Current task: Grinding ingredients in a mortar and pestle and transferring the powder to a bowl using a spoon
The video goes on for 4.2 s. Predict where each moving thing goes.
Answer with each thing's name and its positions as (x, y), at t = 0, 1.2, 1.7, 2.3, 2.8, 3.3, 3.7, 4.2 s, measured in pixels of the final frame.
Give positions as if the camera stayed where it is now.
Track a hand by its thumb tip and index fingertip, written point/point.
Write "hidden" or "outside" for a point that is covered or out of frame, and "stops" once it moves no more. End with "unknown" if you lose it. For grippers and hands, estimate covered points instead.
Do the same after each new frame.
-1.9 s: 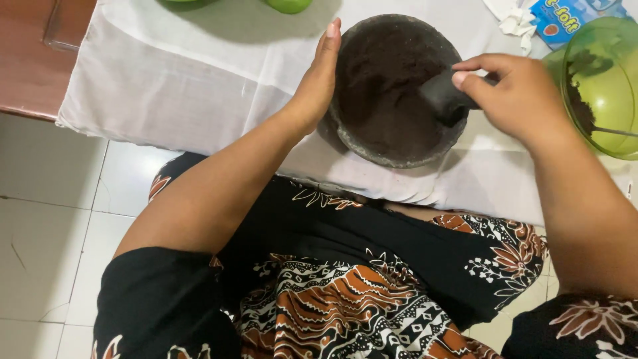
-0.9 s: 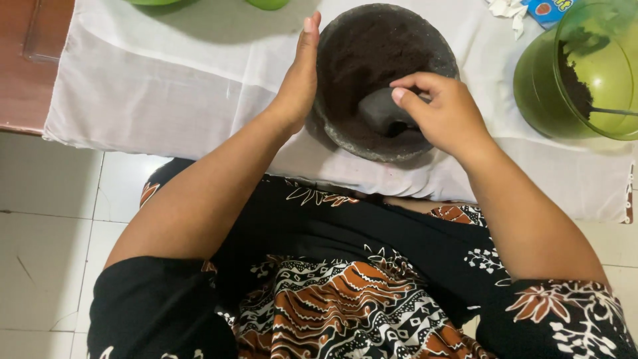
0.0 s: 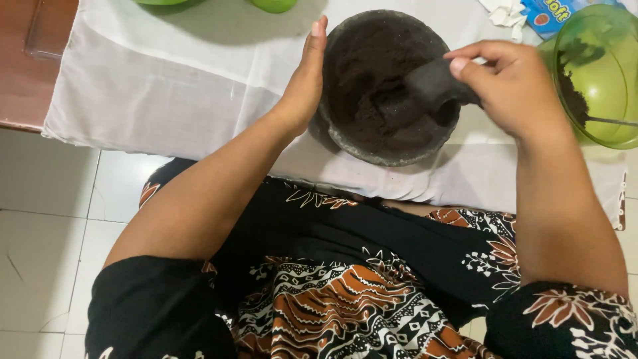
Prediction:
dark stone pestle: (439, 82) hidden (369, 110) (382, 111) (416, 82) (413, 100) (432, 83) (380, 117)
left hand: (315, 34)/(326, 17) (272, 25)/(317, 27) (278, 29)/(315, 30) (284, 27)/(318, 26) stops
right hand: (460, 70)/(451, 60) (368, 111)/(381, 104) (366, 125)/(367, 102) (392, 113)/(398, 93) (429, 69)/(424, 65) (424, 95)/(426, 79) (444, 67)/(444, 63) (391, 123)/(395, 102)

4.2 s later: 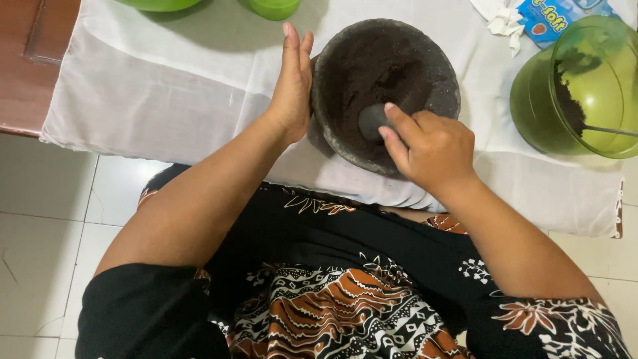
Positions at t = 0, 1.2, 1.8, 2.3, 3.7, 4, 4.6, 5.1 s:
dark stone pestle: (379, 121) (412, 96) (405, 94) (413, 91) (379, 83) (412, 111) (424, 69) (391, 86)
right hand: (389, 127)/(394, 106) (424, 88)/(420, 73) (416, 88)/(411, 72) (426, 81)/(423, 68) (379, 81)/(378, 64) (414, 109)/(423, 93) (435, 55)/(445, 44) (396, 91)/(405, 74)

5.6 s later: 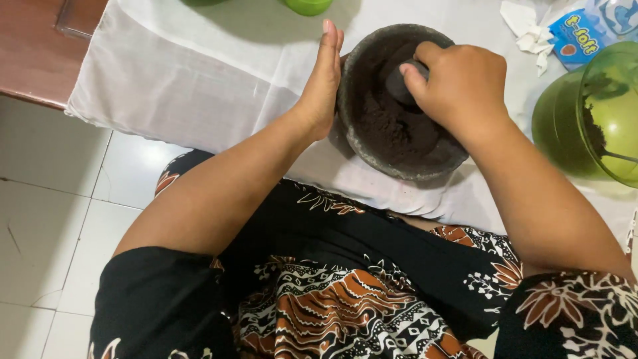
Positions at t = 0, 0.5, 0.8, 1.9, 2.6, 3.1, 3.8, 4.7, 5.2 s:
dark stone pestle: (404, 80) (406, 89) (404, 89) (442, 108) (385, 115) (394, 54) (378, 121) (428, 90) (381, 85)
left hand: (324, 30)/(346, 30) (323, 29)/(345, 31) (327, 30)/(347, 31) (329, 30)/(343, 28) (325, 25)/(361, 27) (327, 27)/(384, 48) (332, 28)/(356, 30) (328, 30)/(349, 29) (335, 26)/(348, 28)
right hand: (411, 66)/(429, 61) (413, 93)/(427, 78) (403, 96)/(411, 84) (448, 102)/(459, 87) (389, 118)/(398, 100) (407, 36)/(408, 33) (386, 118)/(406, 115) (435, 79)/(445, 68) (390, 76)/(405, 82)

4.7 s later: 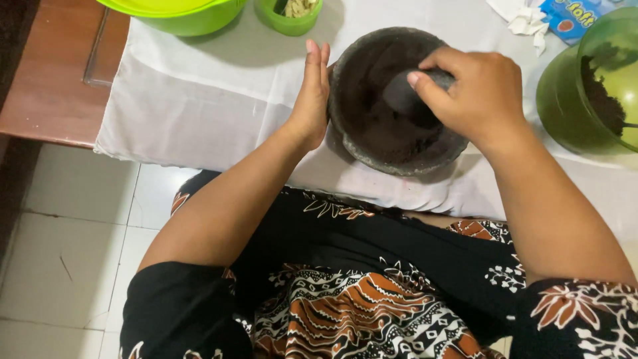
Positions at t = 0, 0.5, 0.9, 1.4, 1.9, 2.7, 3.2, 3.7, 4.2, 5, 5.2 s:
dark stone pestle: (411, 90) (367, 91) (388, 82) (413, 102) (407, 115) (439, 116) (445, 108) (448, 106) (480, 115) stops
metal spoon: (632, 126) (632, 126) (632, 126) (632, 126) (632, 126) (632, 126) (632, 126) (632, 126) (632, 126) outside outside
translucent green bowl of dark powder: (598, 88) (598, 88) (598, 88) (598, 88) (598, 88) (598, 88) (598, 88) (598, 88) (598, 88) (598, 88) outside
left hand: (306, 48)/(334, 43) (310, 44)/(333, 42) (309, 41)/(344, 40) (311, 47)/(334, 43) (310, 46)/(335, 40) (307, 46)/(329, 43) (310, 44)/(328, 44) (321, 36)/(325, 40) (406, 87)/(405, 52) (549, 97)/(556, 55) (593, 67)/(562, 38)
right hand: (418, 78)/(429, 66) (376, 81)/(392, 84) (395, 70)/(409, 65) (422, 90)/(430, 85) (413, 115)/(424, 103) (450, 103)/(459, 99) (464, 96)/(470, 99) (472, 100)/(482, 85) (622, 74)/(628, 71) outside outside

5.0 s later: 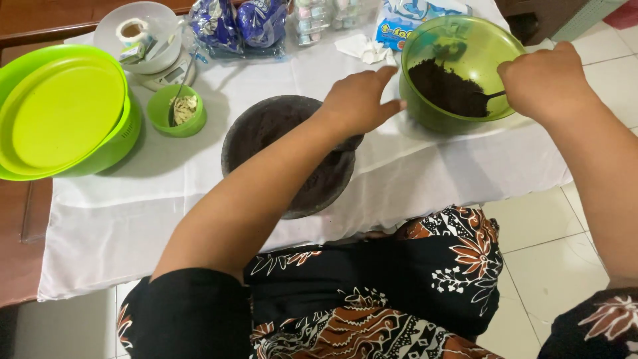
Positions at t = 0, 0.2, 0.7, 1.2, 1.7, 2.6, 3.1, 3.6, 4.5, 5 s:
dark stone pestle: (351, 143) (351, 143) (351, 143) (351, 143) (339, 137) (285, 117) (242, 124) (228, 125) (229, 126) (243, 127)
metal spoon: (500, 94) (510, 89) (521, 74) (462, 89) (459, 110) (449, 109) (353, 119) (311, 131) (309, 126) (311, 109)
translucent green bowl of dark powder: (462, 73) (469, 68) (467, 73) (416, 104) (416, 98) stops
left hand: (398, 103)/(388, 70) (420, 67)/(393, 52) (408, 74)/(406, 66) (354, 87)/(363, 76) (337, 151)/(335, 124) (300, 131)/(283, 100) (238, 115)/(236, 112) (228, 113)/(232, 113) (233, 112)/(232, 119) (240, 115)/(246, 113)
right hand: (520, 83)/(517, 89) (534, 81)/(532, 78) (550, 87)/(542, 82) (493, 101)/(477, 91) (491, 123)/(481, 114) (483, 122)/(472, 113) (390, 119)/(379, 120) (347, 125)/(335, 122) (340, 124)/(336, 119) (348, 110)/(344, 108)

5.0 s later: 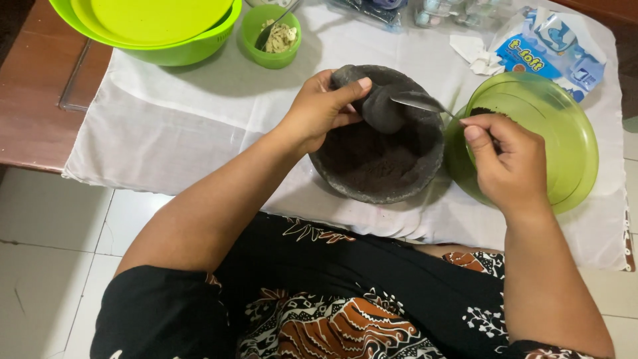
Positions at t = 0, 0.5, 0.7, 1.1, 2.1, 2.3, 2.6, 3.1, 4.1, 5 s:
dark stone pestle: (372, 100) (371, 100) (368, 96) (367, 99) (362, 99) (362, 99) (361, 98) (355, 98) (352, 72) outside
metal spoon: (448, 114) (447, 114) (436, 135) (446, 112) (452, 116) (438, 132) (443, 121) (449, 107) (439, 127) (432, 135)
left hand: (363, 85)/(360, 85) (362, 85)/(361, 83) (358, 84)/(357, 81) (356, 81)/(355, 74) (353, 79)/(358, 64) (351, 82)/(354, 67) (352, 82)/(352, 65) (344, 77)/(356, 70) (343, 60)/(319, 23) outside
right hand: (470, 130)/(466, 125) (468, 130)/(465, 124) (456, 146)/(453, 139) (467, 127)/(463, 122) (474, 128)/(470, 125) (459, 144)/(456, 135) (463, 133)/(459, 125) (468, 124)/(462, 124) (465, 142)/(460, 136) (456, 149)/(451, 136)

